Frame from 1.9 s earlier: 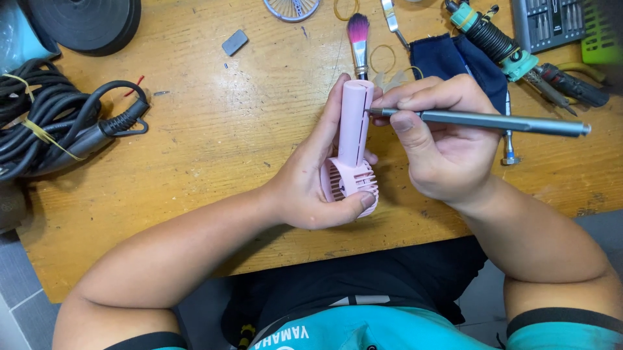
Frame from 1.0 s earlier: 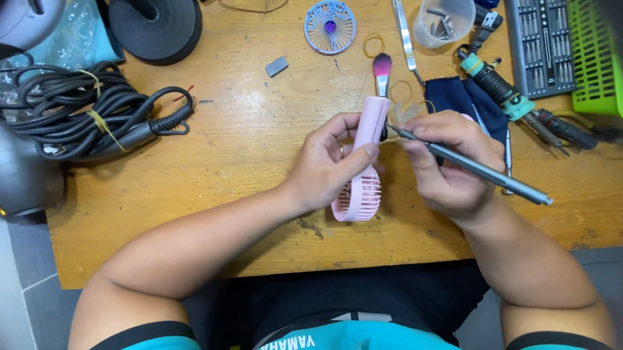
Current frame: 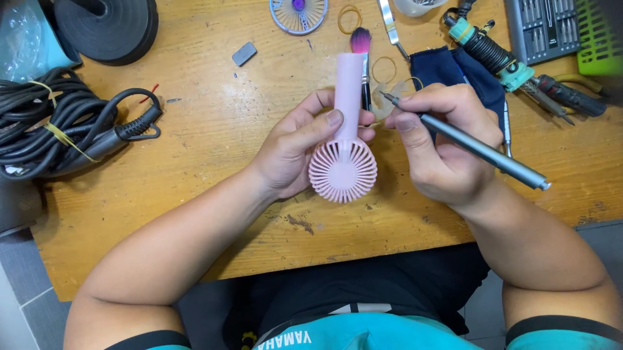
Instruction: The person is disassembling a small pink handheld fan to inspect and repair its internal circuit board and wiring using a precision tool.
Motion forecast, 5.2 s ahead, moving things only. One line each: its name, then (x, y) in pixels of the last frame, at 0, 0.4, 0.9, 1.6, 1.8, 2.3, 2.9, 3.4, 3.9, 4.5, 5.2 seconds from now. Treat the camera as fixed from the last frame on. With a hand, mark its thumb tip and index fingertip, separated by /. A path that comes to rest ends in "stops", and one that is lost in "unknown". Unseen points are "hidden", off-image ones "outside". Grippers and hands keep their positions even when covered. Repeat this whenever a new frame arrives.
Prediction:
pink handheld fan: (344, 151) (344, 164) (337, 153) (338, 156) (338, 155) (342, 154) (347, 154) (347, 157) (344, 156) (339, 155) (346, 157)
gray precision screwdriver: (466, 140) (427, 145) (444, 140) (439, 170) (434, 171) (431, 169) (435, 163) (446, 154) (434, 176) (436, 165) (425, 176)
left hand: (340, 121)/(350, 99) (352, 140)/(355, 110) (345, 129)/(342, 104) (330, 132)/(337, 114) (330, 132)/(338, 113) (333, 132)/(340, 113) (344, 136)/(342, 115) (344, 141)/(343, 117) (340, 137)/(340, 117) (336, 133)/(340, 111) (341, 135)/(340, 115)
right hand: (400, 115)/(408, 103) (385, 124)/(385, 104) (403, 123)/(406, 91) (373, 157)/(373, 142) (366, 161)/(368, 144) (365, 155)/(367, 140) (363, 154)/(368, 135) (370, 150)/(371, 136) (364, 156)/(368, 145) (358, 159)/(364, 146) (358, 157)/(358, 151)

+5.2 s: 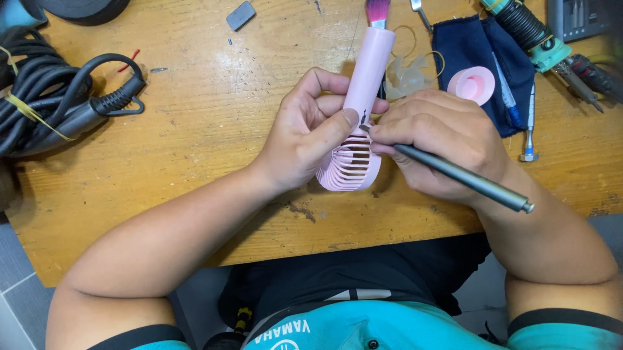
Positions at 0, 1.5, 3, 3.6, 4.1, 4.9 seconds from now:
pink handheld fan: (357, 142) (358, 155) (358, 163) (363, 148) (373, 98) (306, 70)
gray precision screwdriver: (449, 168) (466, 145) (522, 102) (477, 99) (538, 97) (426, 152)
pink fan handle cover: (367, 70) (370, 83) (376, 94) (372, 78) (333, 22) (284, 20)
purple cylindrical battery: hidden hidden hidden (396, 86) (454, 59) (371, 113)
left hand: (353, 117)/(352, 94) (371, 124)/(359, 105) (376, 133)/(361, 113) (368, 114)/(358, 92) (315, 50)/outside (361, 125)/(380, 87)
right hand: (372, 144)/(373, 137) (375, 130)/(391, 112) (417, 84)/(442, 68) (401, 95)/(429, 48) (457, 73)/(509, 11) (365, 142)/(394, 132)

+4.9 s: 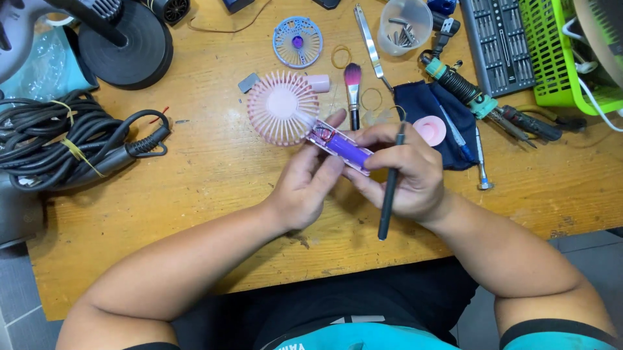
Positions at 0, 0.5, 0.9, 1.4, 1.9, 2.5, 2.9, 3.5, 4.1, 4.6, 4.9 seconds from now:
pink handheld fan: (299, 121) (307, 98) (313, 96) (322, 99) (331, 109) (332, 109) (334, 108) (333, 111) stops
gray precision screwdriver: (392, 178) (377, 170) (380, 173) (422, 156) (409, 172) (397, 166) (397, 163) (405, 153) (404, 159) (407, 155) (404, 163)
purple cylindrical battery: (349, 151) (332, 143) (337, 145) (343, 153) (327, 167) (323, 167) (325, 166) (317, 166) stops
left hand: (342, 160)/(356, 132) (319, 136)/(332, 106) (324, 137)/(341, 108) (323, 142)/(345, 123) (316, 145)/(341, 146) (314, 141)/(342, 147) (313, 127)/(349, 148) (308, 126)/(348, 153) stops
right hand: (345, 173)/(366, 163) (343, 160)/(344, 152) (345, 160)/(344, 154) (387, 124)/(385, 117) (361, 162)/(357, 147) (361, 159)/(358, 142) (360, 154)/(356, 142) (368, 152)/(363, 139) stops

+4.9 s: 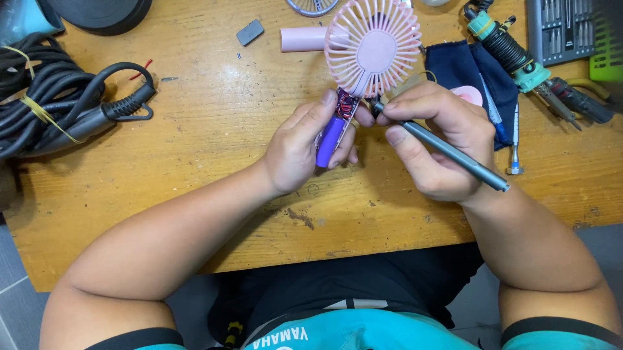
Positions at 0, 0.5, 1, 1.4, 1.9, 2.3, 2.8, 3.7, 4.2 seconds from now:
gray precision screwdriver: (437, 144) (448, 142) (451, 129) (441, 143) (439, 146) (437, 146) (437, 126) (443, 117) (451, 105)
purple cylindrical battery: (330, 142) (329, 143) (328, 142) (327, 138) (330, 141) (332, 142) (327, 139) (330, 146) (343, 148)
left hand: (328, 94)/(373, 125) (338, 96)/(379, 134) (333, 92)/(374, 133) (326, 88)/(372, 126) (325, 89)/(373, 127) (331, 96)/(370, 129) (324, 88)/(377, 107) (327, 95)/(354, 140) (332, 101)/(370, 135)
right hand: (392, 127)/(390, 112) (397, 131)/(390, 116) (404, 121)/(395, 103) (394, 127)/(389, 113) (394, 129)/(390, 115) (391, 127)/(387, 115) (394, 121)/(389, 104) (407, 118)/(397, 105) (419, 102)/(403, 95)

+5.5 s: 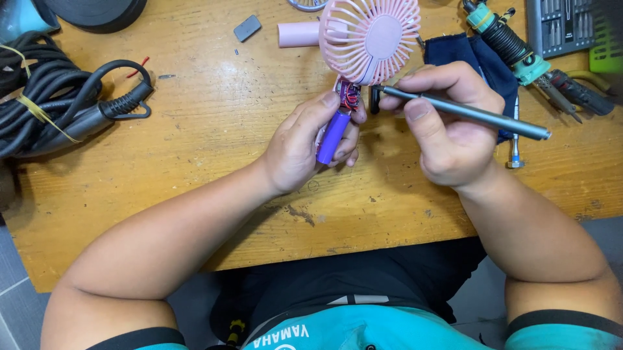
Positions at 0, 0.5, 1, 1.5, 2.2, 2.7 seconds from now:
gray precision screwdriver: (458, 110) (455, 97) (441, 104) (448, 102) (446, 100) (439, 123)
left hand: (333, 97)/(362, 123) (334, 100)/(365, 124) (326, 97)/(355, 127) (329, 99)/(352, 132) (325, 100)/(357, 129) (326, 102)/(358, 129)
right hand: (410, 99)/(407, 84) (414, 96)/(401, 87) (408, 107)/(398, 90) (409, 101)/(399, 91) (413, 98)/(400, 88) (393, 112)/(393, 96)

